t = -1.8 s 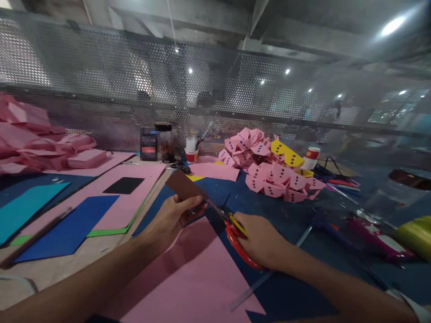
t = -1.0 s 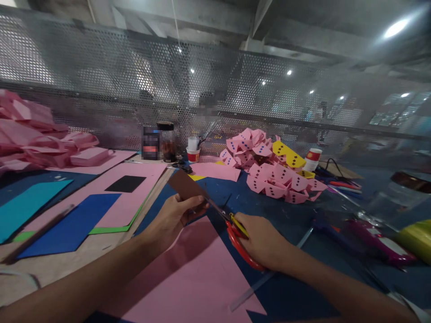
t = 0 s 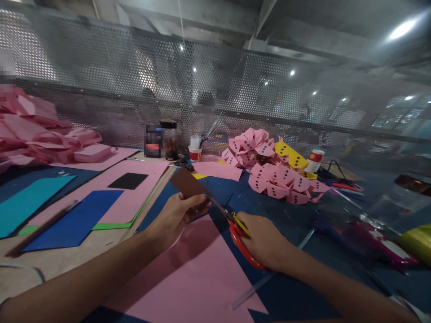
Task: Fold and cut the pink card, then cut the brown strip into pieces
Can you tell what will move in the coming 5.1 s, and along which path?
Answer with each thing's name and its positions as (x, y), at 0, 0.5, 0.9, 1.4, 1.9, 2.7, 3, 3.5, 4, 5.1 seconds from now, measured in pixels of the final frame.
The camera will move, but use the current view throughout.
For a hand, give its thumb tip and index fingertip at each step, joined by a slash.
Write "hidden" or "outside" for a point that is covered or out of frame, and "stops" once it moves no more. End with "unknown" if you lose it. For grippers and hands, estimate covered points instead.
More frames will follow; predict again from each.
brown card: (189, 187) (189, 187) (189, 188) (190, 188) (190, 188) (190, 188) (190, 186) (190, 186) (196, 191) (197, 192)
left hand: (207, 196)/(209, 191) (207, 196)/(209, 193) (208, 196)/(209, 193) (207, 197)/(209, 193) (207, 197)/(209, 193) (204, 193)/(205, 195) (203, 190)/(200, 195) (203, 191)/(201, 196) (208, 196)/(207, 196) (208, 197)/(210, 197)
right hand: (235, 228)/(240, 232) (236, 231)/(241, 233) (236, 231)/(241, 233) (240, 233)/(241, 234) (241, 232)/(242, 235) (243, 232)/(243, 235) (243, 233)/(244, 237) (238, 231)/(242, 234) (235, 229)/(239, 232) (238, 233)/(240, 235)

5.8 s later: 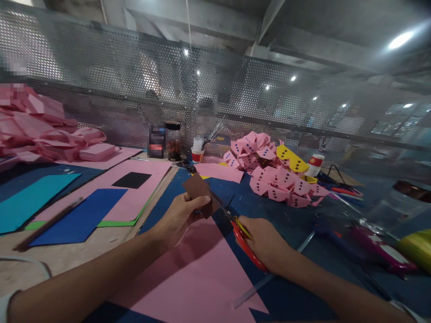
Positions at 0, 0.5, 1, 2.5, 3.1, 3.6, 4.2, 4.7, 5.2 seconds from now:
brown card: (201, 192) (201, 192) (203, 192) (206, 198) (207, 199) (210, 204) (212, 206) stops

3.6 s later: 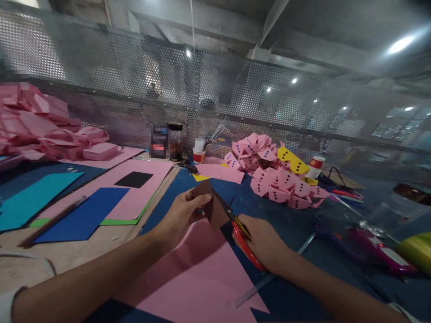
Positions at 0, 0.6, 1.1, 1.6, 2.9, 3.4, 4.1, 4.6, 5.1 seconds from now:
red and yellow scissors: (235, 223) (236, 225) (236, 225) (236, 224) (245, 211) (243, 210) (240, 211) (245, 205) (252, 199)
brown card: (213, 204) (214, 206) (214, 206) (216, 209) (197, 194) (176, 192) stops
thin brown strip: hidden hidden hidden hidden hidden hidden hidden (222, 201) (235, 212)
left hand: (213, 196)/(215, 195) (213, 197)/(216, 196) (211, 194)/(213, 193) (213, 196)/(215, 199) (199, 183)/(195, 184) (208, 200)/(211, 198) (221, 208)/(220, 212) (216, 201)/(216, 202) (232, 211)/(229, 207)
right hand: (239, 231)/(243, 237) (242, 234)/(245, 239) (242, 234)/(243, 239) (241, 233)/(243, 238) (244, 220)/(249, 229) (243, 217)/(248, 223) (244, 219)/(247, 223) (243, 211)/(250, 218) (245, 206)/(246, 210)

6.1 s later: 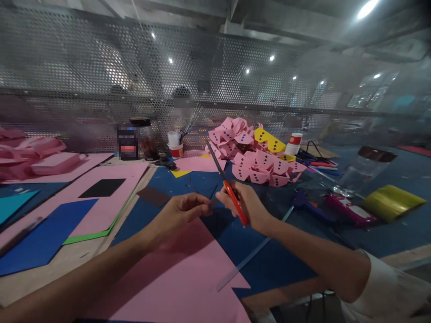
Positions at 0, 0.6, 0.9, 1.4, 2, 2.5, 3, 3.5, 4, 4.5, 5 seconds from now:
red and yellow scissors: (228, 186) (226, 192) (222, 196) (220, 199) (220, 201) stops
thin brown strip: (215, 205) (196, 189) (191, 182) (193, 179) (197, 184) stops
left hand: (211, 205)/(211, 205) (198, 192)/(197, 192) (191, 187)/(192, 186) (186, 182)/(189, 180) stops
right hand: (218, 196)/(224, 199) (222, 200)/(228, 202) (222, 203)/(229, 204) (221, 205)/(230, 206) (220, 209)/(229, 210) stops

